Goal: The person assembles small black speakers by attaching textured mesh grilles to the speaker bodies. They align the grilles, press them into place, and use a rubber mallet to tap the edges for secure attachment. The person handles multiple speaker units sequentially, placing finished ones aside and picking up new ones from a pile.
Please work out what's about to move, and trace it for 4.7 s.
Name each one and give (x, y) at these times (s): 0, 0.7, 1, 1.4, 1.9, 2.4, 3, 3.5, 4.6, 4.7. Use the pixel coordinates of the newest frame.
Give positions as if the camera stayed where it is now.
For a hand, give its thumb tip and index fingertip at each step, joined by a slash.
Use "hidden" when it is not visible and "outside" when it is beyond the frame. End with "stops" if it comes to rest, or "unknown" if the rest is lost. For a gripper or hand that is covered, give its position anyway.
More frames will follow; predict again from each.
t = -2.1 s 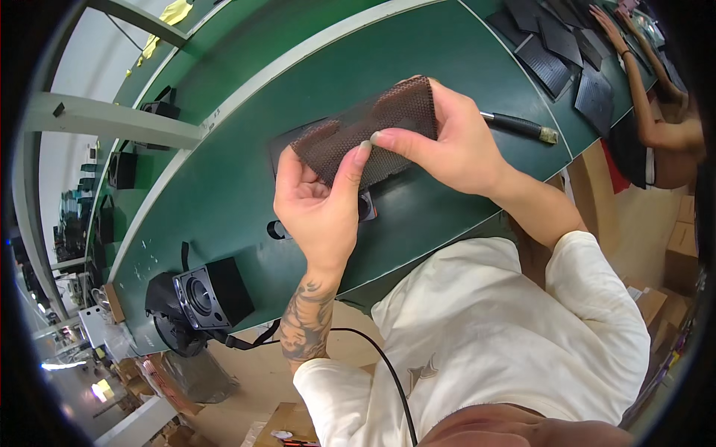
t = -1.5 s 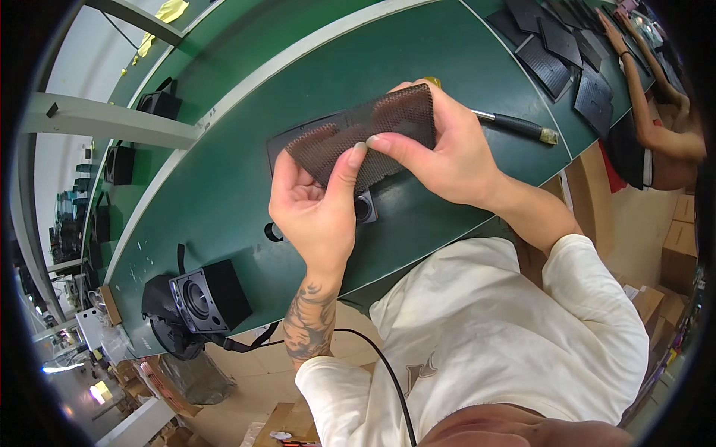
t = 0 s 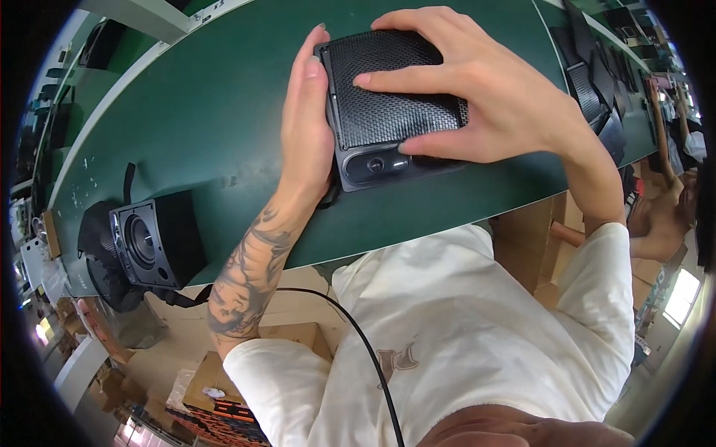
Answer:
black mesh grille: (392, 89) (391, 94) (393, 93) (394, 89) (394, 90) (390, 90) (374, 91) hidden (406, 85) (405, 85)
black speaker with orange trim: (394, 112) (400, 117) (402, 115) (403, 112) (402, 111) (399, 110) (392, 116) (357, 59) (384, 54) (384, 54)
left hand: (306, 62)/(324, 32) (310, 62)/(333, 38) (315, 60)/(342, 44) (308, 58)/(339, 39) (323, 53)/(344, 41) (330, 57)/(342, 39) (314, 57)/(322, 41) (289, 72)/(276, 40) (360, 77)/(319, 18) (363, 79)/(320, 19)
right hand: (418, 142)/(370, 74) (426, 147)/(368, 88) (426, 145)/(368, 89) (432, 138)/(373, 84) (426, 136)/(369, 85) (407, 143)/(355, 78) (392, 130)/(344, 25) (438, 94)/(400, 13) (434, 78)/outside (435, 77)/outside

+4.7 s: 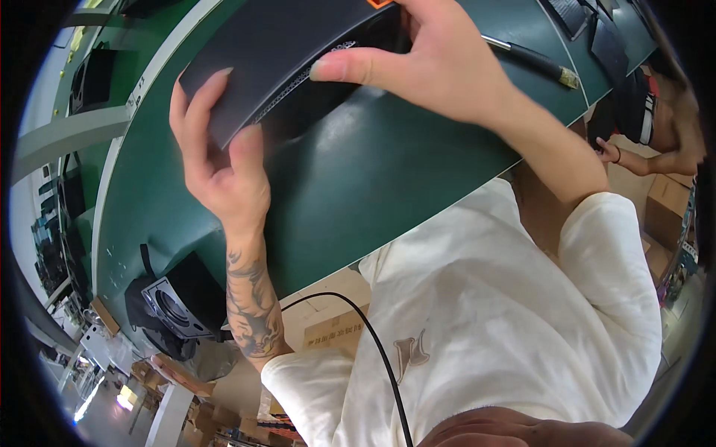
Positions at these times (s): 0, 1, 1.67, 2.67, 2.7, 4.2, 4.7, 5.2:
black mesh grille: (304, 97) (314, 121) (325, 142) (325, 122) (326, 123) (334, 106) (342, 107) (339, 94)
black speaker with orange trim: (285, 64) (302, 75) (316, 94) (310, 74) (311, 76) (302, 77) (310, 82) (310, 64)
yellow-tipped rubber mallet: (509, 47) (509, 47) (509, 47) (509, 47) (509, 47) (509, 47) (509, 47) (477, 39)
left hand: (255, 120)/(204, 70) (256, 140)/(215, 82) (265, 165)/(221, 101) (270, 147)/(185, 99) (272, 146)/(185, 101) (254, 138)/(209, 94) (265, 105)/(214, 78) (294, 89)/(209, 71)
right hand: (324, 78)/outside (331, 92)/(306, 20) (354, 136)/(318, 19) (346, 92)/outside (349, 92)/outside (403, 98)/(388, 47) (398, 79)/(384, 35) (480, 41)/(468, 1)

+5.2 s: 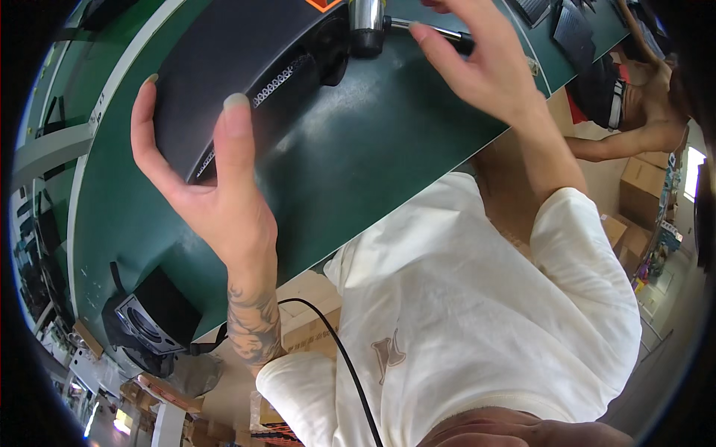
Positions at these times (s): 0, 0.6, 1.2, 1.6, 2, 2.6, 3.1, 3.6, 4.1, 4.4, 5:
black mesh grille: (274, 101) (279, 94) (275, 95) (267, 95) (283, 84) (254, 106) (259, 107) hidden hidden hidden (226, 138)
black speaker with orange trim: (244, 73) (237, 72) (228, 77) (224, 78) (249, 62) (242, 76) (241, 79) (245, 80) (252, 95) (257, 127) (237, 120)
yellow-tipped rubber mallet: (416, 28) (384, 6) (311, 35) (312, 41) (474, 3) (473, 24) (471, 42) (471, 42) (471, 42) (471, 42) (428, 18)
left hand: (227, 101)/(152, 89) (244, 91)/(156, 78) (243, 87)/(156, 77) (235, 91)/(152, 80) (254, 93)/(155, 77) (252, 120)/(153, 87) (259, 118)/(157, 85) (238, 111)/(156, 78) (223, 117)/(152, 95) (192, 111)/(147, 89) (152, 123)/(163, 107)
right hand: (423, 31)/outside outside outside (436, 4)/outside (494, 17)/outside (302, 82)/outside (293, 79)/(237, 19) (284, 76)/outside (277, 97)/(243, 7) (266, 76)/(246, 3) (440, 25)/outside

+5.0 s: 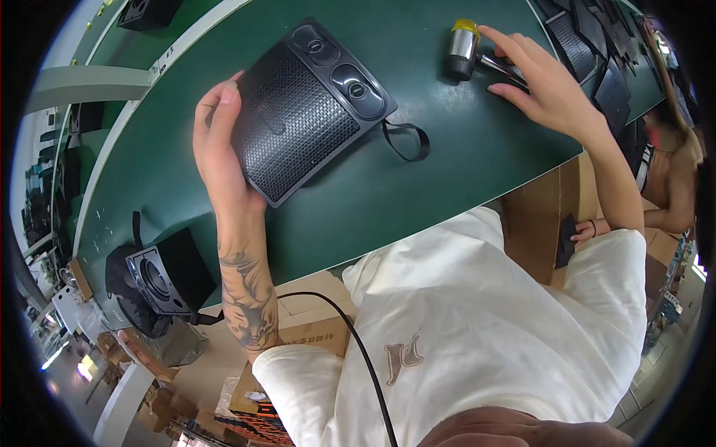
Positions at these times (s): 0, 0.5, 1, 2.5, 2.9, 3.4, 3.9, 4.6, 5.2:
black mesh grille: (293, 125) (298, 127) (302, 123) (304, 117) (311, 110) (299, 106) (336, 108) (321, 121) (332, 129)
black speaker with orange trim: (308, 112) (311, 112) (316, 111) (337, 109) (340, 98) (321, 95) (345, 93) (336, 99) (338, 110)
yellow-tipped rubber mallet: (494, 65) (223, 23) (257, 14) (193, 37) (407, 16) (359, 116) (223, 137) (308, 116) (298, 103)
left hand: (229, 90)/(237, 79) (239, 96)/(237, 77) (244, 98)/(238, 79) (276, 102)/(247, 69) (275, 94)/(260, 64) (232, 93)/(250, 64) (228, 93)/(249, 71) (226, 92)/(250, 66) (227, 105)/(240, 81)
right hand: (500, 71)/(480, 27) outside outside/(315, 1) (265, 13)/(229, 7) (465, 47)/(415, 20) (424, 117)/(366, 109) (303, 103)/(236, 88) (366, 127)/(306, 127) (363, 109)/(302, 79)

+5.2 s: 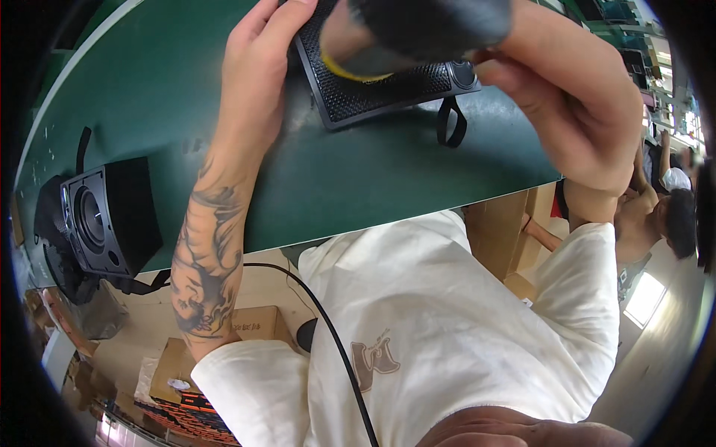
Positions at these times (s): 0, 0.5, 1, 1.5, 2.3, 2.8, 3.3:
black mesh grille: (364, 87) (366, 59) (319, 74) hidden hidden hidden hidden
black speaker with orange trim: (369, 73) (388, 55) (397, 56) (572, 11) outside stops
yellow-tipped rubber mallet: (436, 28) (545, 27) (519, 119) stops
black speaker with orange trim: hidden hidden hidden hidden hidden outside (272, 72)
left hand: (265, 18)/(286, 3) outside (325, 192)/(306, 35) outside unknown
right hand: (486, 68)/(456, 12) (542, 60)/(538, 28) (518, 149)/(527, 131) (497, 175)/(502, 157) (499, 186)/(501, 158) (508, 174)/(506, 152) (588, 133)/(599, 119)

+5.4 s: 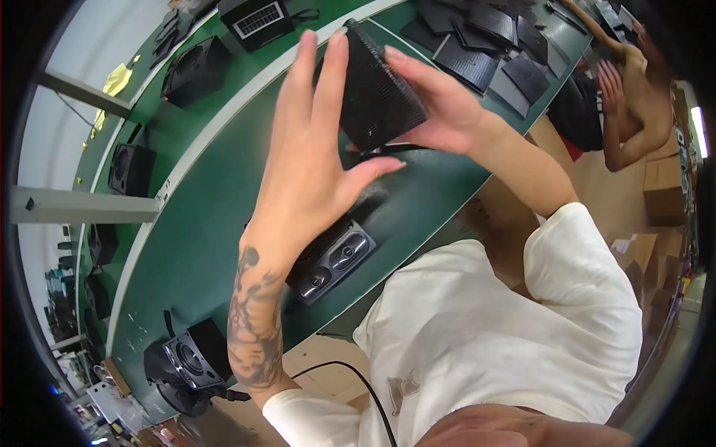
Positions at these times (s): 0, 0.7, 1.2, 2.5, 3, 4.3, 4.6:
black speaker with orange trim: (330, 255) (330, 255) (330, 255) (330, 255) (314, 237) (300, 246) (311, 191)
black mesh grille: (375, 89) (369, 101) (432, 49) (311, 187) (337, 192) (311, 232) (334, 186)
gray square sheet: hidden (380, 97) (364, 47) (383, 68) stops
left hand: (384, 168)/(318, 36) (384, 139)/(367, 35) (343, 45)/(341, 42) (206, 225)/(237, 192) (254, 230)/(255, 197) (257, 217)/(250, 195) (358, 137)/(340, 111)
right hand: (392, 46)/(345, 70) (403, 54)/(366, 70) (469, 29)/(430, 33) (289, 231)/(237, 212) (335, 245)/(280, 235) (302, 259)/(265, 232) (293, 238)/(271, 164)

